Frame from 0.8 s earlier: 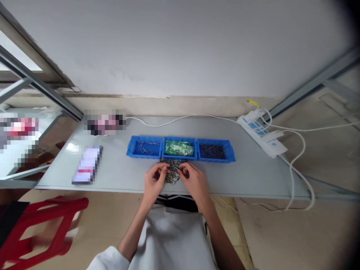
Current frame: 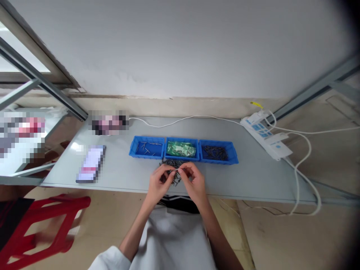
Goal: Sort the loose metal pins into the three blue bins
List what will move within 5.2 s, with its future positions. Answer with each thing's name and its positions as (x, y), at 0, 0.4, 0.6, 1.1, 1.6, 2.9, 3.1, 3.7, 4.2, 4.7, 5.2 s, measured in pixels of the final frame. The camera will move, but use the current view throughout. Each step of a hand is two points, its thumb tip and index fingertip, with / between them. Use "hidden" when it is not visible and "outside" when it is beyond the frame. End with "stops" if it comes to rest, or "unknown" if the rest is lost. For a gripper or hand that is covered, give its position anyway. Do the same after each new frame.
silver metal pin: (176, 170) (175, 171) (176, 169) (176, 172) (177, 172) (162, 161) (152, 149) hidden hidden hidden hidden
left hand: (174, 171)/(175, 172) (174, 171)/(173, 173) (173, 171)/(173, 172) (174, 172)/(175, 172) (173, 173)/(175, 173) (159, 162)/(161, 161) (149, 153)/(150, 149) (159, 168)/(162, 167) (164, 170)/(166, 167) (175, 172)/(177, 171) (175, 173)/(177, 173)
right hand: (179, 169)/(180, 170) (178, 172)/(176, 173) (182, 171)/(179, 171) (181, 173)/(177, 173) (179, 175)/(176, 171) (180, 174)/(176, 172) (179, 174)/(176, 176) (172, 170)/(171, 171) (174, 167)/(173, 171) (181, 170)/(179, 169) (181, 173)/(178, 172)

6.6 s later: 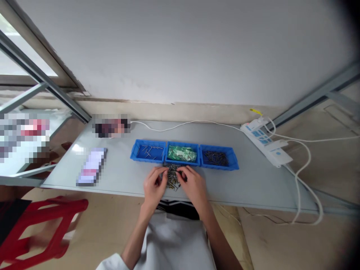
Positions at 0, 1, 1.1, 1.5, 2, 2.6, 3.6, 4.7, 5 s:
silver metal pin: hidden (175, 172) (176, 173) (177, 174) (177, 175) (160, 161) hidden hidden hidden
left hand: (165, 172)/(169, 171) (173, 173)/(174, 173) (174, 174)/(175, 174) (175, 177)/(177, 176) (174, 177)/(176, 176) (157, 162)/(160, 161) (161, 170)/(163, 173) (175, 174)/(176, 174) (174, 174)/(174, 174)
right hand: (179, 172)/(176, 172) (182, 175)/(178, 175) (182, 176)/(179, 176) (181, 178)/(177, 178) (181, 178)/(177, 178) (181, 178)/(177, 178) (171, 170)/(168, 173) (180, 174)/(178, 176) (183, 175)/(179, 174)

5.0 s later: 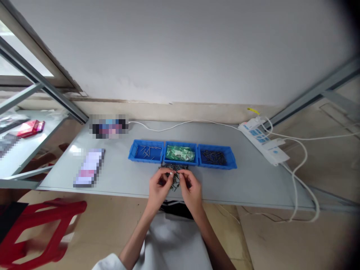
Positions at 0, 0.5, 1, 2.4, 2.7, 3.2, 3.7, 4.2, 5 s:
silver metal pin: (175, 173) (175, 173) (174, 173) (177, 174) (176, 174) (178, 173) (177, 174) (178, 174) (152, 155)
left hand: (172, 174)/(172, 173) (173, 174)/(173, 174) (174, 175)/(174, 173) (176, 175)/(178, 174) (174, 175)/(176, 173) (176, 175)/(178, 175) (175, 176)/(177, 176) (175, 176)/(177, 175) (150, 159)/(151, 157)

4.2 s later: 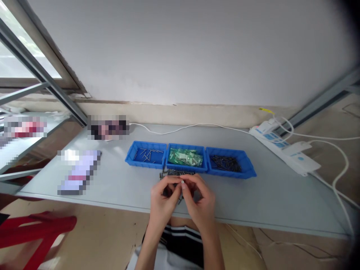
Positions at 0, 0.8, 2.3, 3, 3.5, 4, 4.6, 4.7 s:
silver metal pin: (182, 181) (152, 157) hidden hidden hidden hidden hidden hidden
left hand: (179, 183)/(182, 183) (149, 160)/(151, 158) (160, 176)/(164, 176) (180, 174)/(179, 176) (175, 179)/(177, 180) (177, 177)/(179, 174) (164, 172)/(168, 176) (165, 173)/(169, 176)
right hand: (184, 183)/(180, 180) (190, 182)/(184, 179) (181, 183)/(177, 185) (183, 175)/(178, 168) (182, 178)/(177, 173) (192, 177)/(188, 174) (202, 186)/(198, 183) (200, 188)/(197, 184)

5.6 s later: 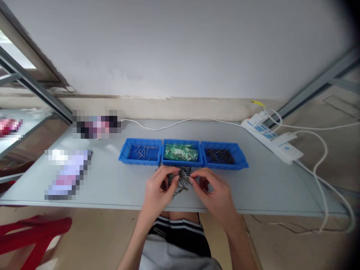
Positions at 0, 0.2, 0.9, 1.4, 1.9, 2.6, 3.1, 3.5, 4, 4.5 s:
silver metal pin: hidden (179, 174) (176, 174) (175, 175) (153, 164) hidden hidden hidden hidden hidden
left hand: (175, 176)/(179, 172) (175, 176)/(180, 176) (173, 174)/(177, 176) (173, 174)/(175, 176) (150, 165)/(152, 162) (160, 171)/(166, 168) (164, 172)/(169, 171) (164, 171)/(168, 171) (163, 171)/(168, 171) (173, 178)/(177, 176)
right hand: (193, 178)/(192, 179) (183, 175)/(180, 176) (181, 176)/(177, 172) (180, 177)/(176, 176) (183, 174)/(178, 173) (177, 176)/(176, 176) stops

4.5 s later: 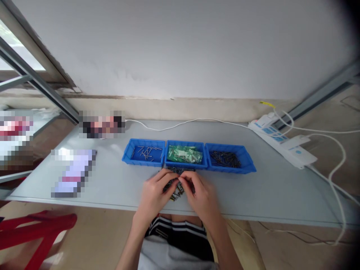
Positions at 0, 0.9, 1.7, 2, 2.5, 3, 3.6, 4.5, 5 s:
silver metal pin: hidden hidden hidden hidden (176, 174) (174, 174) (176, 177) (168, 173) hidden
left hand: (176, 180)/(180, 179) (176, 181)/(180, 181) (166, 171)/(170, 173) (166, 171)/(171, 173) (173, 175)/(176, 176) (171, 175)/(173, 175) (174, 179)/(174, 180) (167, 175)/(167, 175) (145, 161)/(148, 158)
right hand: (182, 178)/(180, 179) (182, 182)/(178, 181) (190, 182)/(188, 181) (189, 182)/(187, 185) (179, 177)/(177, 179) (183, 178)/(179, 180) (181, 179)/(177, 180) (185, 178)/(180, 178) (180, 179)/(176, 180)

